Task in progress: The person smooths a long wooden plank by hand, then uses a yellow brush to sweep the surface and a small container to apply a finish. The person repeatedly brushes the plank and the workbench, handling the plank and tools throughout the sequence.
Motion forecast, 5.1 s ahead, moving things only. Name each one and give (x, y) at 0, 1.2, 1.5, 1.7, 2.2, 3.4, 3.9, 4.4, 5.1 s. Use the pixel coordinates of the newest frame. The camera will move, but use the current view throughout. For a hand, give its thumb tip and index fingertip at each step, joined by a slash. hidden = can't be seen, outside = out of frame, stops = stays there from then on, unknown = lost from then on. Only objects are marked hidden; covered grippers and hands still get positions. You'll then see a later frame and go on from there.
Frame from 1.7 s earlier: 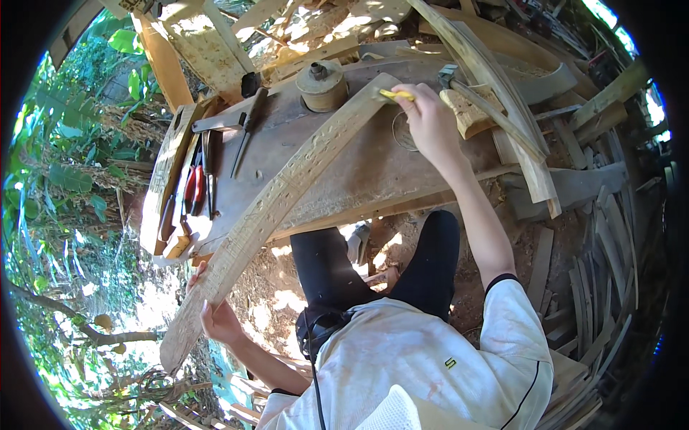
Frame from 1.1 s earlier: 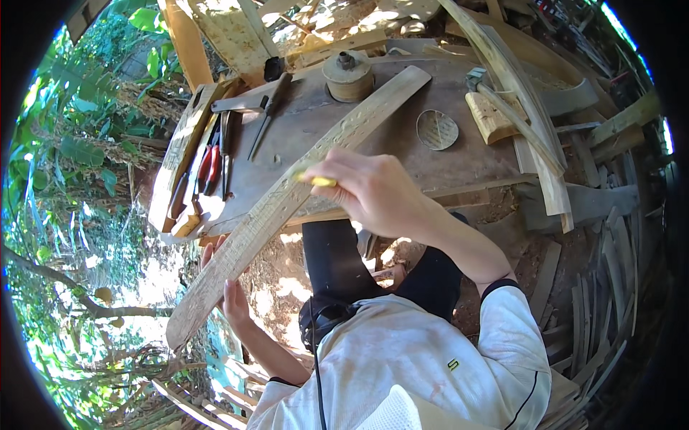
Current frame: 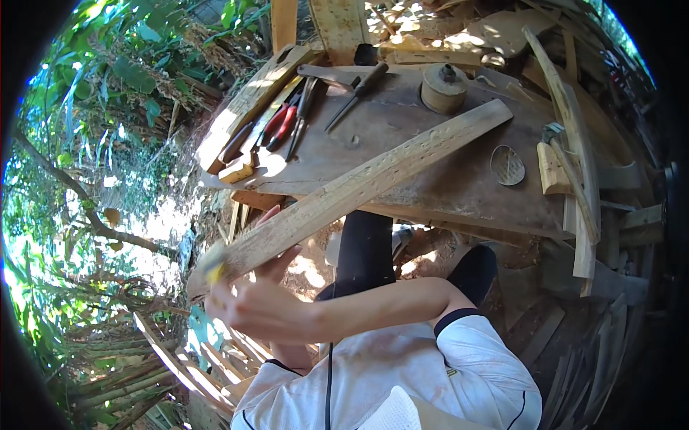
long curved wooden plank: (355, 188) (353, 182) (362, 175) (365, 177) (365, 178) (370, 178) (376, 180) stops
yellow-handled paintbrush: (216, 275) (443, 140) (465, 134) (499, 124) (501, 131) (418, 184) (254, 273) (244, 267) (494, 146)
left hand: (304, 246)/(274, 207) (256, 235)/(261, 205) (257, 231)/(262, 203) (257, 232)/(263, 203) (256, 232)/(261, 204) (277, 220)/(304, 220) (322, 226)/(321, 221) (326, 221)/(331, 221) (329, 234)/(328, 221)
right hand: (237, 305)/(226, 295) (460, 141)/(455, 136) (474, 142)/(473, 132) (504, 130)/(502, 126) (501, 144)/(500, 134) (417, 214)/(411, 196) (277, 284)/(264, 277) (259, 283)/(244, 277) (493, 161)/(495, 151)

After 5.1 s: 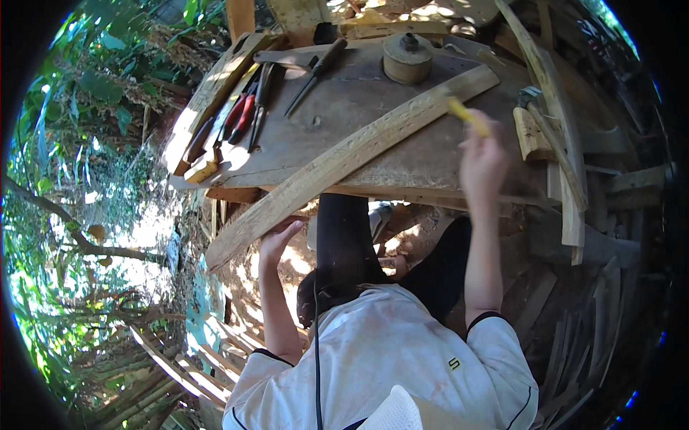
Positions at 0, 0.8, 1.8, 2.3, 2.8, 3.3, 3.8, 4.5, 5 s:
long curved wooden plank: (344, 158) (356, 149) (343, 151) (353, 84) (302, 31) (270, 27) (269, 22) (250, 33) (264, 31)
yellow-handled paintbrush: (462, 112) (412, 139) (488, 93) (509, 74) (452, 60) (473, 55) (483, 45) (429, 30) (398, 21)
left hand: (300, 223)/(298, 210) (317, 220)/(307, 189) (289, 211)/(287, 186) (280, 215)/(272, 193) (258, 233)/(242, 211) (245, 237)/(227, 215) (245, 234)/(226, 213) (241, 241)/(222, 222) (245, 240)/(229, 223)
right hand: (463, 127)/(463, 117) (425, 144)/(419, 129) (487, 105)/(486, 97) (516, 67)/(511, 67) (460, 28)/(465, 40) (483, 25)/(487, 35) (481, 27)/(485, 32) (432, 15)/(441, 22) (379, 11)/(390, 16)

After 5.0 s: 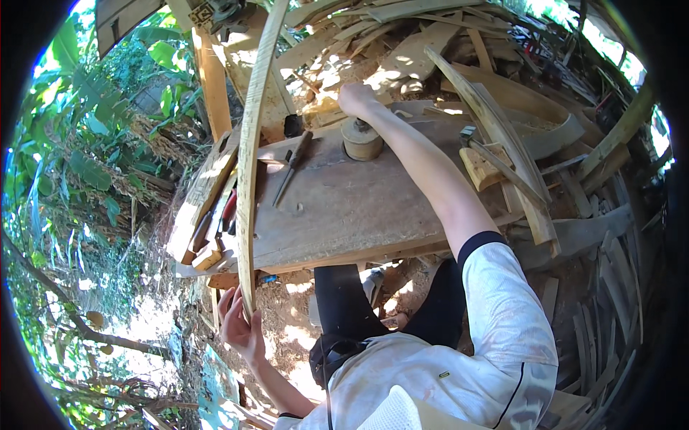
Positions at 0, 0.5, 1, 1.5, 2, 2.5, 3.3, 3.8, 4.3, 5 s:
long curved wooden plank: (249, 134) (235, 149) (235, 150) (250, 144) (248, 144) (262, 137) (274, 128) (271, 134) (269, 134) (241, 151)
yellow-handled paintbrush: (351, 104) (326, 103) (335, 105) (440, 103) (432, 99) (417, 103) (462, 89) (452, 109) (446, 108) (387, 107)
left hand: (257, 312)/(241, 299) (255, 316)/(240, 305) (254, 317)/(238, 306) (259, 311)/(243, 299) (261, 308)/(245, 295) (263, 303)/(249, 290) (267, 301)/(252, 287) (268, 304)/(251, 289) (269, 304)/(252, 289) (260, 314)/(242, 302)
right hand: (335, 99)/(344, 100) (327, 91)/(339, 92) (329, 91)/(341, 92) (430, 88)/(431, 85) (432, 86)/(438, 88) (418, 93)/(420, 94) (459, 91)/(463, 93) (455, 93)/(457, 95) (447, 96)/(454, 101) (398, 95)/(405, 93)

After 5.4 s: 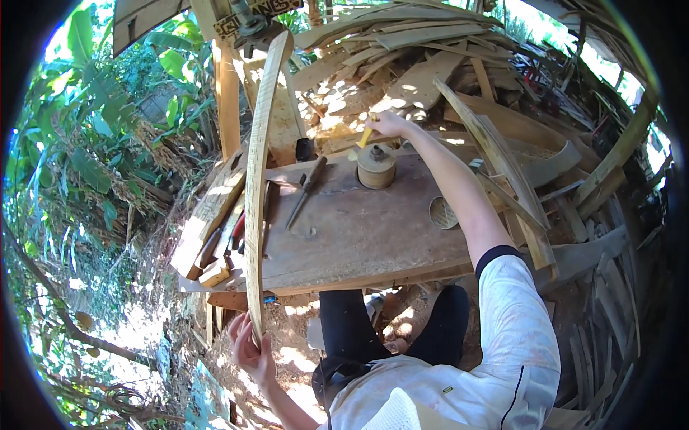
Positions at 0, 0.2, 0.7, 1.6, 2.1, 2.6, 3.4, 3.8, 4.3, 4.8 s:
long curved wooden plank: (256, 172) (250, 175) (246, 170) (241, 149) (288, 137) (295, 116) (291, 123) (289, 120) (288, 130) (271, 156)
yellow-handled paintbrush: (365, 138) (367, 128) (422, 146) (471, 283) (514, 279) (508, 271) (500, 252) (514, 247) (503, 241) (453, 246)
left hand: (269, 334)/(251, 322) (266, 334)/(249, 322) (262, 328)/(247, 316) (257, 303)/(245, 289) (278, 290)/(269, 275) (282, 284)/(272, 268) (280, 289)/(270, 274) (280, 293)/(270, 279) (277, 297)/(267, 283) (274, 302)/(261, 288)
right hand: (367, 121)/(371, 126) (368, 118)/(376, 120) (427, 125)/(433, 130) (496, 287)/(490, 283) (524, 294)/(519, 288) (525, 288)/(519, 281) (520, 257)/(515, 255) (526, 236)/(524, 237) (520, 229)/(519, 232) (475, 230)/(473, 230)

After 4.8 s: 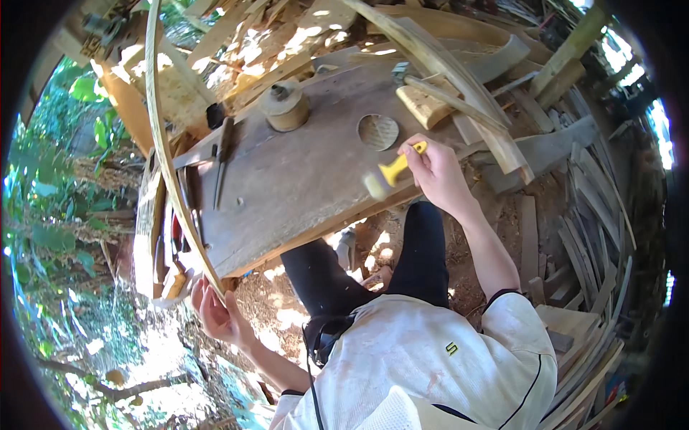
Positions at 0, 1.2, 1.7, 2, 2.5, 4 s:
long curved wooden plank: (163, 150) (128, 236) (123, 250) (121, 242) (127, 229) (204, 100)
yellow-handled paintbrush: (393, 170) hidden (237, 227) (246, 227) (287, 257) (431, 196)
left hand: (227, 294)/(208, 286) (211, 333)/(192, 330) (210, 343)/(189, 343) (209, 341)/(189, 340) (211, 333)/(190, 331) (237, 279)/(217, 269)
right hand: (414, 145)/(412, 145) (241, 270)/(238, 264) (249, 247)/(240, 245) (268, 248)/(253, 247) (305, 251)/(293, 248) (441, 212)/(440, 203)

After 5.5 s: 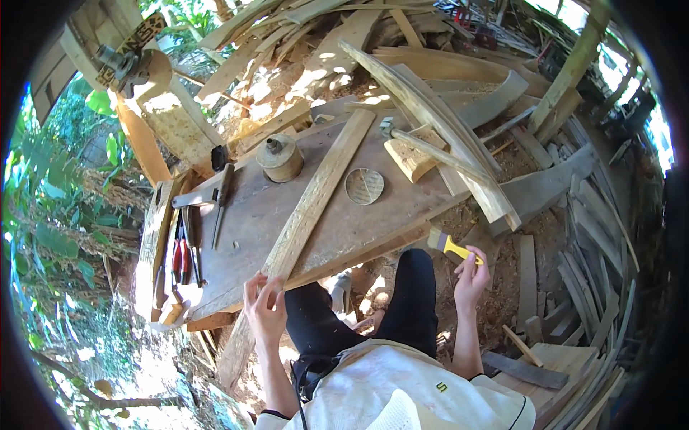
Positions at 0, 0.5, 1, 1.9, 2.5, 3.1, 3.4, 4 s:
yellow-handled paintbrush: (454, 248) (345, 229) (242, 253) (205, 249) stops
claw hammer with wooden handle: (436, 153) (436, 153) (436, 153) (436, 153) (431, 150) (429, 123) (477, 166) (401, 177)
left hand: (280, 295)/(277, 279) (302, 298)/(290, 281) (240, 270)/(254, 269) (255, 214)/(253, 211) (294, 305)/(295, 296) (271, 308)/(268, 299) (300, 304)/(302, 301) (281, 250)/(281, 244)
right hand: (470, 255)/(467, 248) (389, 238)/(377, 230) (328, 323)/(318, 301) (407, 273)/(403, 265) (446, 160)/(460, 146) (434, 144)/(438, 152) (456, 181)/(443, 172) (391, 182)/(388, 185)

